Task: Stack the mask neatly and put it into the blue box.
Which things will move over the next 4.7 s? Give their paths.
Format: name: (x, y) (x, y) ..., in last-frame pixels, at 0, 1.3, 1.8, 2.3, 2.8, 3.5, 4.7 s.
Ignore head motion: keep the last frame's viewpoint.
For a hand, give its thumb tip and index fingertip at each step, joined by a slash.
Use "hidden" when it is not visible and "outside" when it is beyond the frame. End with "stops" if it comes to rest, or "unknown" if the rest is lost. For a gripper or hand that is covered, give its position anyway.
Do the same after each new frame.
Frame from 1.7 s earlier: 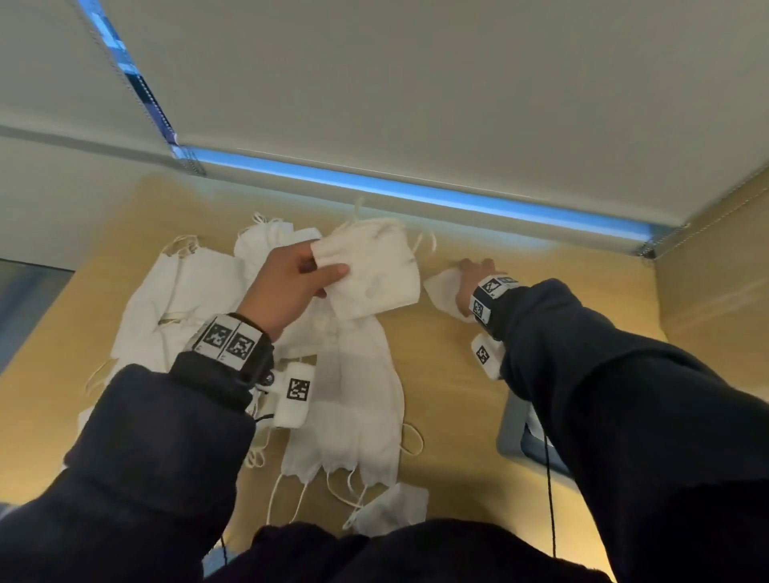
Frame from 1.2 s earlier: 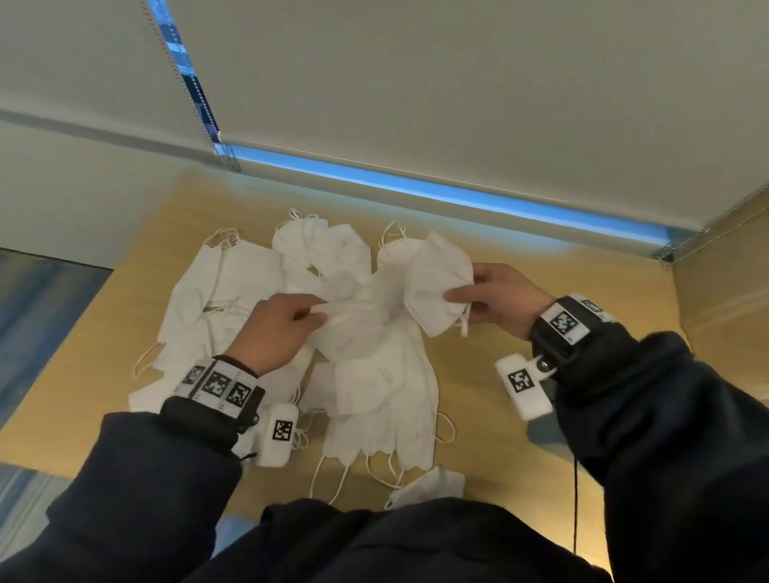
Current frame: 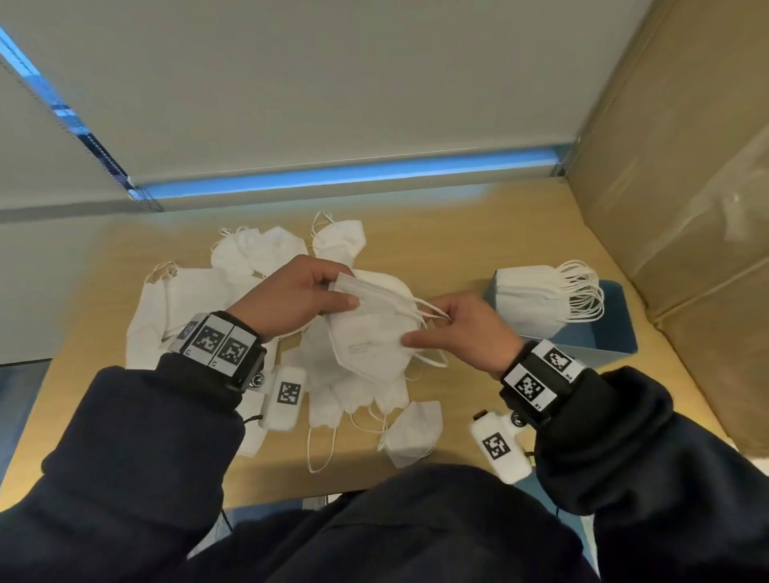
white folded mask: (373, 329) (547, 318) (542, 315) hidden hidden hidden hidden
white folded mask: (384, 301) (550, 310) (542, 307) hidden hidden hidden hidden
white folded mask: hidden hidden hidden hidden (329, 345) (325, 343) (301, 323)
white folded mask: hidden hidden hidden hidden hidden (213, 420) (201, 390)
long white fish-shaped mask: hidden hidden hidden hidden (259, 361) (198, 326) (222, 314)
left hand: (358, 301)/(362, 301) (521, 298)/(531, 286) (509, 301)/(503, 294) (364, 293)/(362, 292) (280, 395)/(267, 342) (180, 315)/(178, 287) (189, 364)/(197, 351)
right hand: (402, 337)/(412, 335) (575, 314)/(593, 323) (585, 294)/(590, 289) (480, 285)/(478, 285) (398, 421)/(381, 402) (332, 367)/(313, 315) (307, 324)/(312, 314)

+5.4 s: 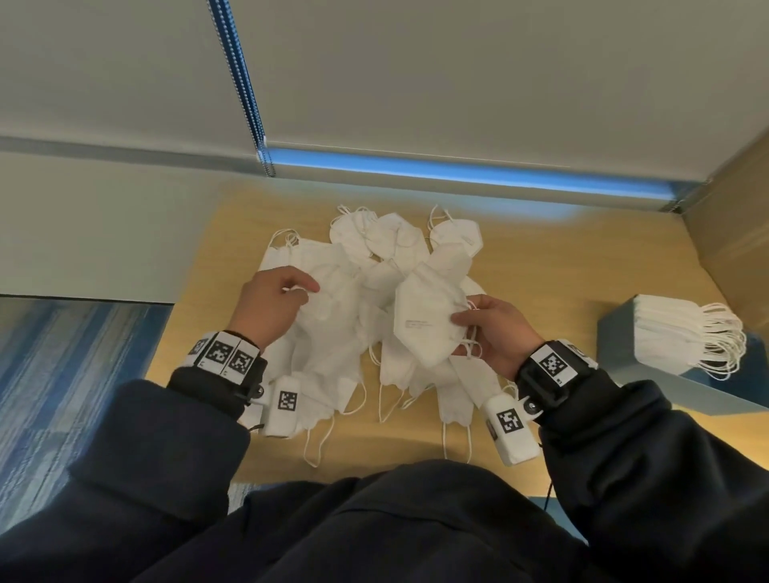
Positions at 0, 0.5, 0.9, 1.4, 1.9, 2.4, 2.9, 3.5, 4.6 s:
white folded mask: (429, 316) (417, 315) (417, 327) (449, 347) (522, 324) (718, 317) (686, 350) hidden hidden
white folded mask: (327, 315) (394, 306) (410, 331) (451, 352) (535, 327) (730, 322) (701, 358) hidden hidden
left hand: (303, 292)/(317, 281) (397, 269)/(402, 253) (406, 290)/(409, 282) (438, 314)/(447, 295) (490, 300)/(504, 278) (685, 288)/(690, 281) (659, 329)/(665, 320) (474, 314)/(474, 314) (321, 327)/(307, 288)
right hand: (449, 321)/(454, 309) (445, 310)/(443, 302) (464, 304)/(457, 321) (485, 346)/(494, 354) (589, 321)/(597, 315) outside (757, 373)/(767, 369) (622, 313)/(625, 311) (420, 324)/(413, 315)

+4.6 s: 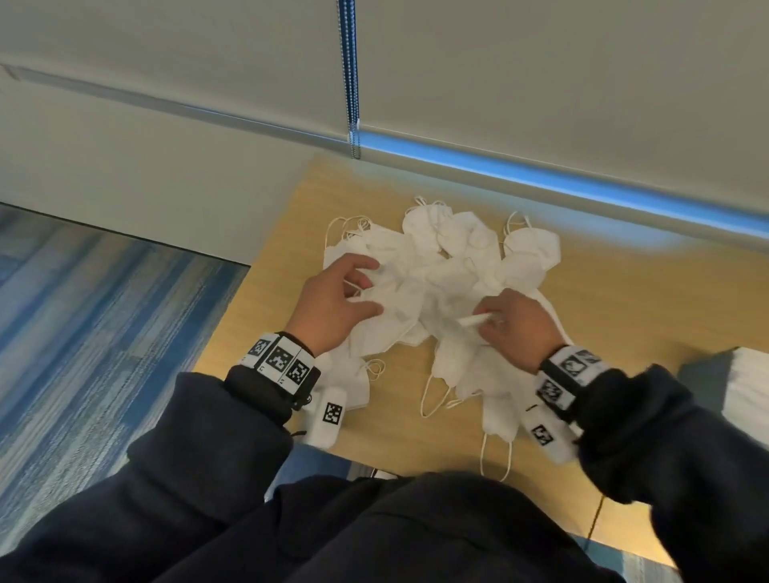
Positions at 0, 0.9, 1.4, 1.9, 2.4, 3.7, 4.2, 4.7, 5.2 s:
white folded mask: (463, 327) (454, 358) (491, 291) (459, 308) (447, 317) (451, 338) (480, 336) (599, 340) outside
white folded mask: hidden (337, 381) (333, 380) (335, 383) (338, 379) (444, 343) (475, 341) (594, 345) outside
left hand: (383, 311)/(377, 270) (330, 362)/(313, 332) (326, 375)/(320, 339) (322, 377)/(319, 360) (323, 369)/(328, 335) (440, 312)/(449, 298) (460, 309)/(481, 291) (572, 306)/(587, 296) outside
right hand: (480, 328)/(473, 318) (462, 353)/(461, 324) (502, 291)/(500, 283) (477, 319)/(475, 296) (465, 312)/(468, 307) (482, 342)/(483, 341) (510, 338)/(523, 341) (656, 361)/(661, 361) outside

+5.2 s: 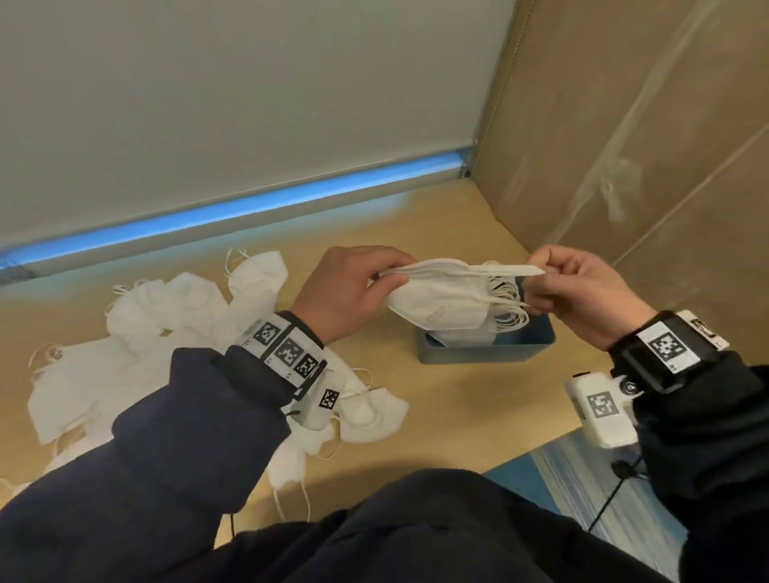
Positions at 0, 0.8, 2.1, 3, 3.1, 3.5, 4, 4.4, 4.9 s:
white folded mask: (441, 292) (470, 325) hidden hidden hidden hidden hidden hidden hidden
white folded mask: (437, 299) (470, 330) hidden hidden hidden hidden hidden hidden hidden
white folded mask: hidden hidden outside (18, 456) (24, 442) (58, 459) (64, 500) (138, 447) (273, 412)
left hand: (401, 274)/(409, 268) (431, 313)/(429, 301) outside (24, 453)/(49, 433) (14, 436)/(53, 418) (40, 478)/(39, 434) (8, 490)/(21, 448) (70, 467)/(91, 410) (230, 390)/(249, 354)
right hand: (519, 288)/(532, 281) (513, 303)/(523, 288) (141, 442)/(118, 400) (15, 436)/(11, 418) (22, 463)/(5, 454) (57, 495)/(65, 422) (145, 435)/(149, 443) (171, 438)/(186, 422) (320, 377)/(328, 383)

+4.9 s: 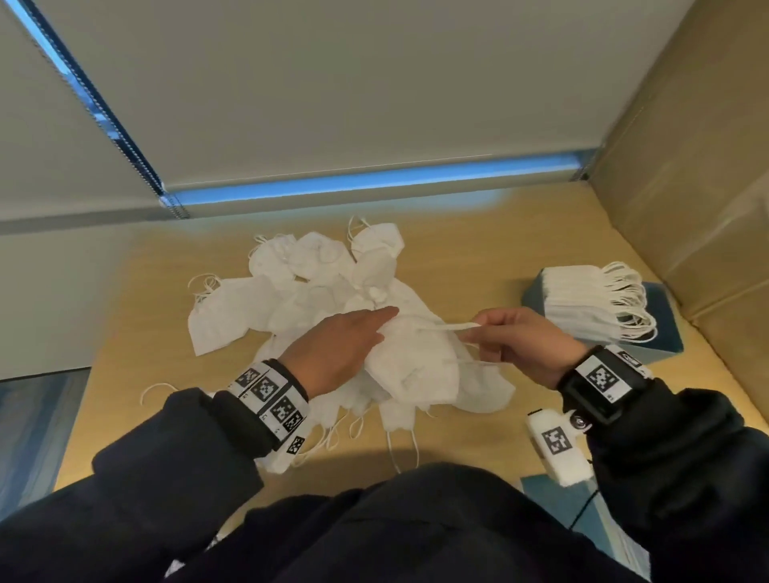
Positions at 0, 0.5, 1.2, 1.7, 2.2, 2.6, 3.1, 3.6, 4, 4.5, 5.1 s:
white folded mask: (415, 358) (542, 326) (597, 323) hidden hidden hidden hidden hidden hidden hidden hidden
white folded mask: (220, 316) (220, 316) (220, 316) (220, 316) (220, 316) (220, 316) (229, 311) (140, 314) (150, 325) (234, 335) (285, 353)
white folded mask: (274, 258) (274, 258) (274, 258) (274, 258) (274, 258) (274, 258) (279, 269) (246, 246) (284, 287) (262, 344) (303, 347)
left hand: (379, 332)/(394, 305) (509, 312)/(498, 298) (567, 315)/(570, 301) (433, 290)/(433, 290) (218, 334)/(193, 345) (203, 340)/(199, 327) (208, 331)/(205, 316) (114, 317)/(95, 306) (141, 326)/(138, 292) (234, 306)/(236, 290) (280, 325)/(290, 302)
right hand: (463, 335)/(473, 341) (652, 311)/(685, 317) (654, 328)/(660, 321) (553, 288)/(550, 279) (308, 327)/(297, 309) (272, 351)/(274, 338) (272, 267)/(255, 236) (228, 237)/(239, 226) (280, 276)/(277, 269) (252, 312)/(252, 315) (309, 344)/(327, 331)

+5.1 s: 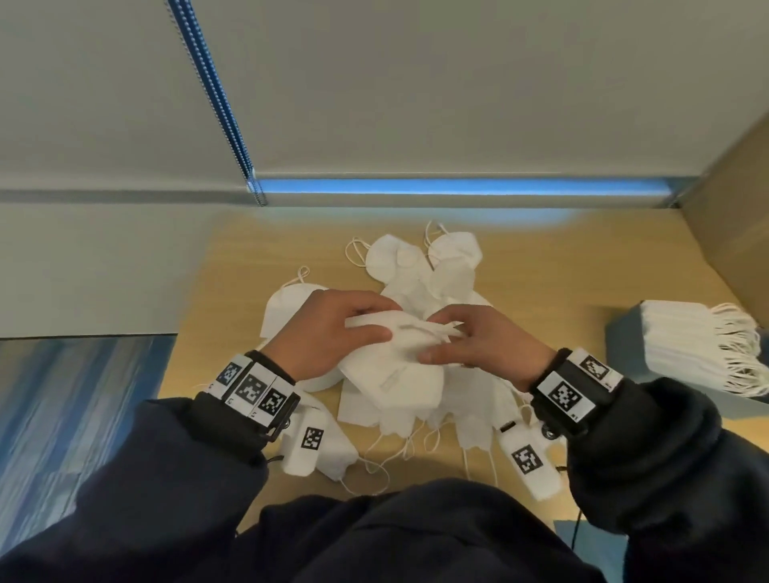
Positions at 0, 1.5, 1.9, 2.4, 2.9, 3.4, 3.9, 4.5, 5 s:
white folded mask: (392, 361) (705, 369) (698, 363) hidden hidden hidden hidden hidden hidden
white folded mask: (399, 355) (694, 360) (686, 354) hidden hidden hidden hidden hidden hidden
white folded mask: (394, 260) (394, 260) (394, 260) (394, 260) (395, 260) (383, 259) (375, 258) (364, 330) (369, 352)
white folded mask: (290, 309) (290, 309) (290, 309) (290, 309) (290, 309) (304, 307) (294, 312) (306, 305) (345, 318)
left hand: (388, 331)/(399, 308) (688, 355)/(695, 347) (667, 360)/(676, 349) (427, 302)/(429, 303) (287, 315)/(256, 307) (282, 327)/(270, 303) (262, 318)/(257, 308) (287, 312)/(270, 298) (319, 297)/(323, 291)
right hand: (419, 355)/(430, 343) outside (760, 372)/(767, 356) (581, 299)/(578, 295) (393, 248)/(402, 230) (375, 255)/(388, 245) (376, 259)/(377, 242) (369, 310)/(368, 306) (374, 324)/(361, 316)

